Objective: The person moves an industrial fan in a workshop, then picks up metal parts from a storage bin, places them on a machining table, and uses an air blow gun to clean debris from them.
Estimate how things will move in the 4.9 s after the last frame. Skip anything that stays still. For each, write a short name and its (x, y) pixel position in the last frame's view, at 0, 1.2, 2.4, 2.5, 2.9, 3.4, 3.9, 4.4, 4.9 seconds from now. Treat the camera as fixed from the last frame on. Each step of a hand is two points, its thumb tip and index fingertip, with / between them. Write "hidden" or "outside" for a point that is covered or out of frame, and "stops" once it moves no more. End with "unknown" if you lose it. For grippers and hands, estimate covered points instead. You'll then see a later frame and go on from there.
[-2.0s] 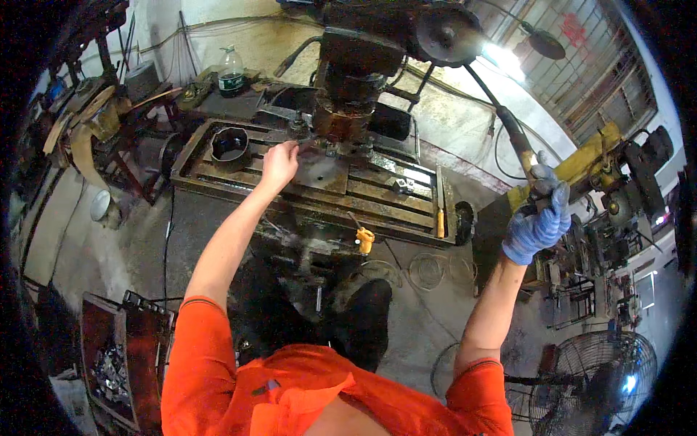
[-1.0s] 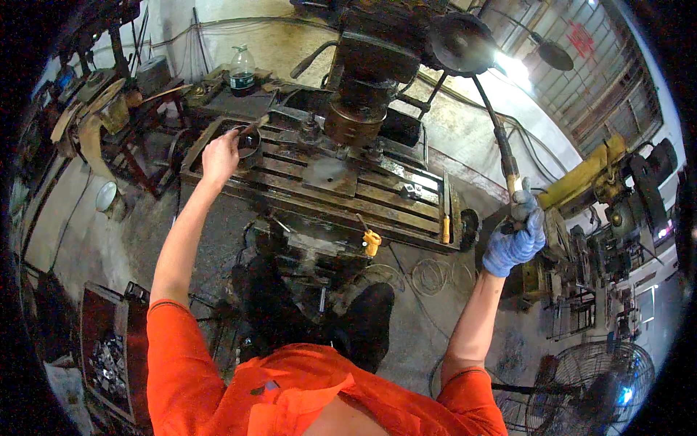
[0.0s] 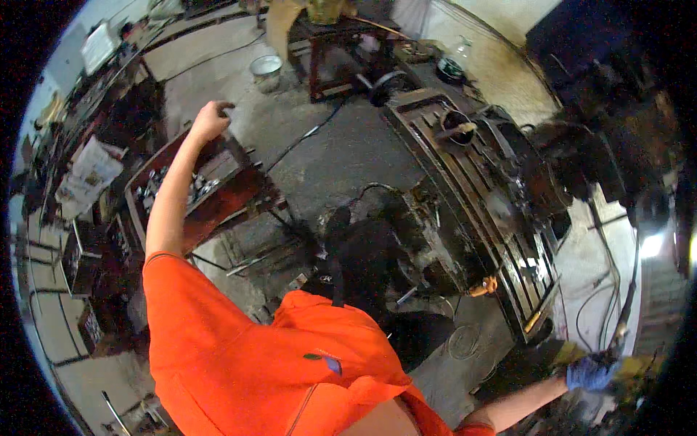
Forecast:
orange air blow gun: (485, 287) (485, 287) (514, 239) (515, 225) (501, 275) (503, 270) (488, 270) (486, 290) (486, 290)
long machine feed lever: (625, 314) (672, 293) hidden hidden hidden hidden hidden hidden hidden
left hand: (224, 120)/(231, 106) (206, 176)/(206, 168) (212, 197)/(212, 190) (210, 196)/(209, 190) (254, 177)/(254, 171) (221, 162)/(221, 157) (259, 124)/(262, 121) (417, 215)/(426, 208) (476, 321)/(479, 322)
right hand: (610, 353)/(614, 354) (564, 344)/(568, 341) (506, 256)/(506, 260) (508, 241)/(509, 245) (487, 290)/(489, 297) (489, 275)/(495, 277) (481, 268)/(480, 276) (443, 360)/(440, 361) (399, 410)/(390, 412)

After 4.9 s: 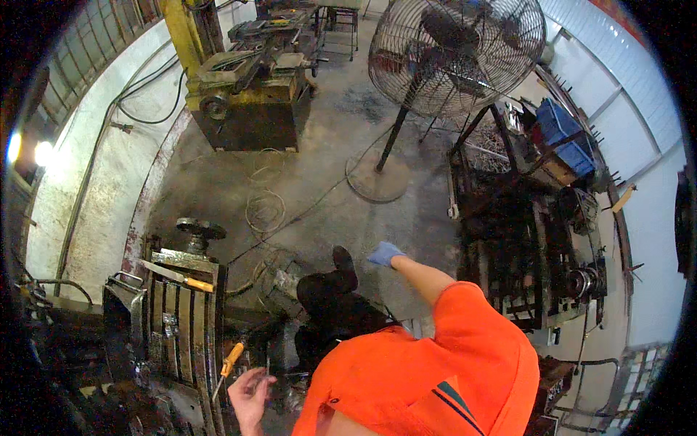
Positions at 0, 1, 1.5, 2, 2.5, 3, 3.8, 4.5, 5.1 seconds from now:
industrial pedestal fan: (455, 52) (455, 52) (461, 55) (475, 80) (481, 94) (483, 117) (504, 134) (494, 128) (484, 133)
left hand: (265, 380)/(261, 370) (291, 147)/(292, 142) (400, 59)/(402, 58) (421, 63)/(418, 62) (420, 76)/(420, 70) (429, 89)/(430, 85) (425, 91)/(424, 91) (425, 91)/(420, 90) (420, 98)/(420, 100)
right hand: (370, 257)/(377, 257) (450, 269)/(447, 271) (435, 262)/(432, 265) (413, 270)/(414, 271) (378, 296)/(382, 298) (340, 272)/(343, 278) (337, 272)/(341, 281) (311, 277)/(321, 289) (315, 267)/(310, 275)

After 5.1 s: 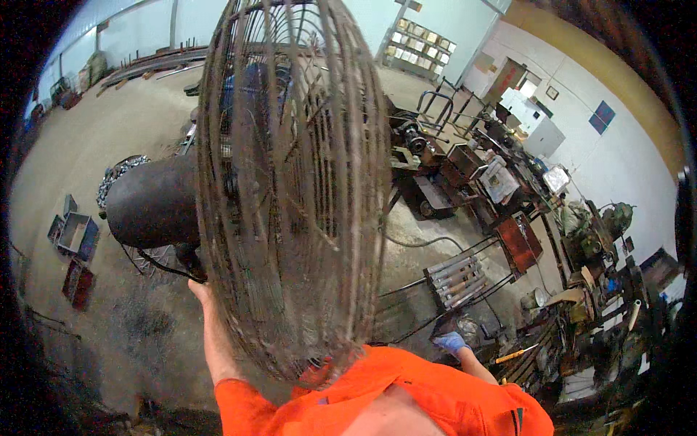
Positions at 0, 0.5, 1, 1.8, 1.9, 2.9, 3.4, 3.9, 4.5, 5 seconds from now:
industrial pedestal fan: (285, 196) (239, 195) (253, 210) (234, 241) stops
orange air blow gun: (510, 356) (510, 356) (510, 356) (510, 356) (510, 356) (510, 356) (510, 356) (510, 356) (493, 363) (530, 341)
left hand: (205, 269)/(207, 270) (198, 279)/(199, 278) (192, 299)/(192, 297) (247, 389)/(244, 387) (259, 389)/(255, 387) (444, 287)/(442, 289) (432, 287)/(429, 289) (472, 295)/(469, 296) (527, 328)/(526, 331) (502, 313)/(501, 317)
right hand: (437, 344)/(440, 346) (436, 363)/(438, 367) (433, 356)/(436, 358) (420, 350)/(420, 347) (421, 348)/(421, 344) (365, 400)/(361, 398) (414, 395)/(410, 394) (408, 380)/(407, 382) (462, 363)/(459, 373) (502, 355)/(499, 359)

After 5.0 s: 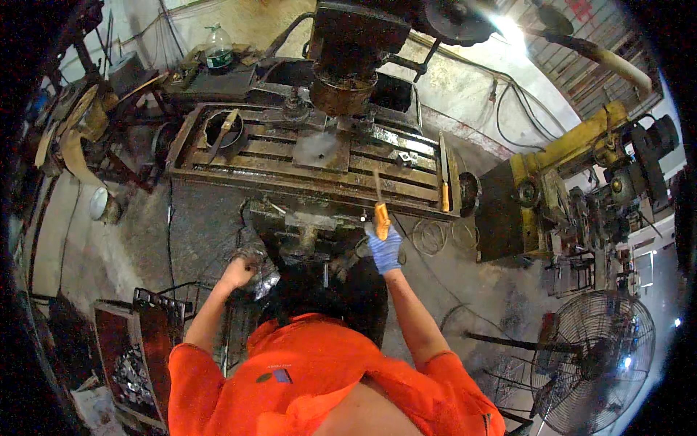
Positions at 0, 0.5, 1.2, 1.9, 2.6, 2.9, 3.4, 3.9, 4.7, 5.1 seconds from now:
orange air blow gun: (381, 217) (416, 217) (352, 163) (341, 271) (373, 212) stops
small metal part: hidden hidden hidden (277, 227) (105, 333) (117, 363) hidden hidden hidden hidden
small metal part: hidden hidden hidden hidden hidden hidden (133, 365) (124, 312) (324, 140) (332, 131)
left hand: (253, 271)/(255, 263) (258, 289)/(258, 278) (246, 294)/(247, 284) (278, 228)/(282, 217) (110, 334)/(104, 326) (122, 365)/(113, 361) (138, 369)/(132, 368) (117, 317)/(118, 310) (323, 147)/(323, 134) (330, 136)/(332, 129)
right hand: (367, 225)/(375, 224) (407, 221)/(421, 197) (358, 173)/(375, 171) (352, 283)/(368, 273) (378, 213)/(390, 214) (391, 216)/(401, 216) (387, 227)/(395, 222) (387, 243)/(394, 242) (421, 290)/(426, 288) (423, 290)/(428, 288)

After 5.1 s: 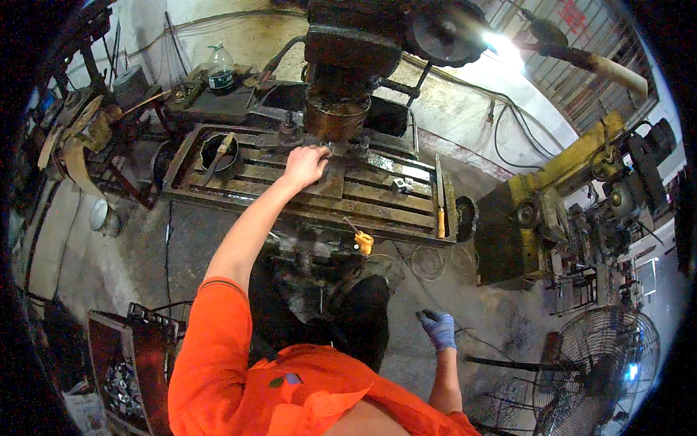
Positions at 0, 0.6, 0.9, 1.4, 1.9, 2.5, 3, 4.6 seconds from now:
wooden-handled oil brush: (218, 158) (218, 158) (218, 158) (218, 158) (218, 158) (220, 152) (300, 151) (224, 151)
long machine feed lever: (580, 59) (588, 59) (541, 111) (526, 123) (510, 126) (520, 136) (524, 146) (511, 155)
left hand: (323, 161)/(326, 154) (325, 157)/(321, 143) (321, 157)/(315, 145) (321, 155)/(311, 149) (321, 155)/(312, 148) (216, 175)/(210, 157) (285, 157)/(285, 153) (222, 176)/(214, 161)
right hand: (419, 316)/(424, 313) (645, 111)/(640, 80) (616, 181)/(593, 178) (586, 202)/(560, 185) (559, 214)/(537, 207) (555, 202)/(541, 190) (563, 213)/(539, 197) (538, 224)/(519, 200)

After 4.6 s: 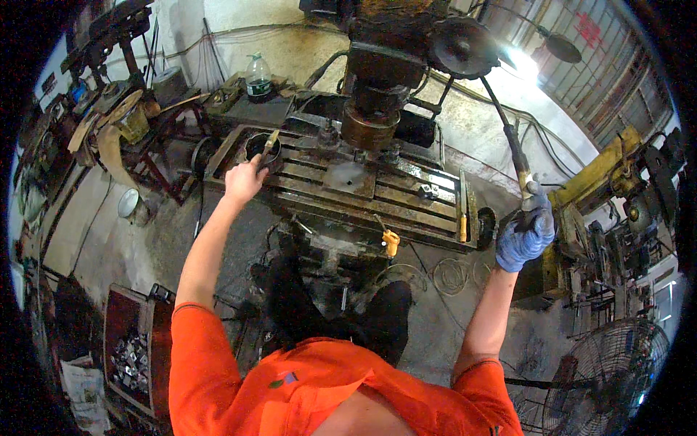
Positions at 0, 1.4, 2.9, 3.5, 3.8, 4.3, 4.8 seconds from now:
orange air blow gun: (390, 241) (390, 241) (381, 200) (357, 255) (388, 253) (406, 220) (389, 242)
long machine feed lever: (515, 148) hidden (579, 75) stops
small metal part: hidden (122, 344) (168, 246) (269, 234) (331, 210) (350, 171) (345, 168)
left hand: (263, 171)/(257, 157) (136, 348)/(128, 347) (159, 241)/(165, 240) (264, 229)/(265, 222) (336, 205)/(337, 200) (352, 175)/(348, 167) (340, 175)/(343, 166)

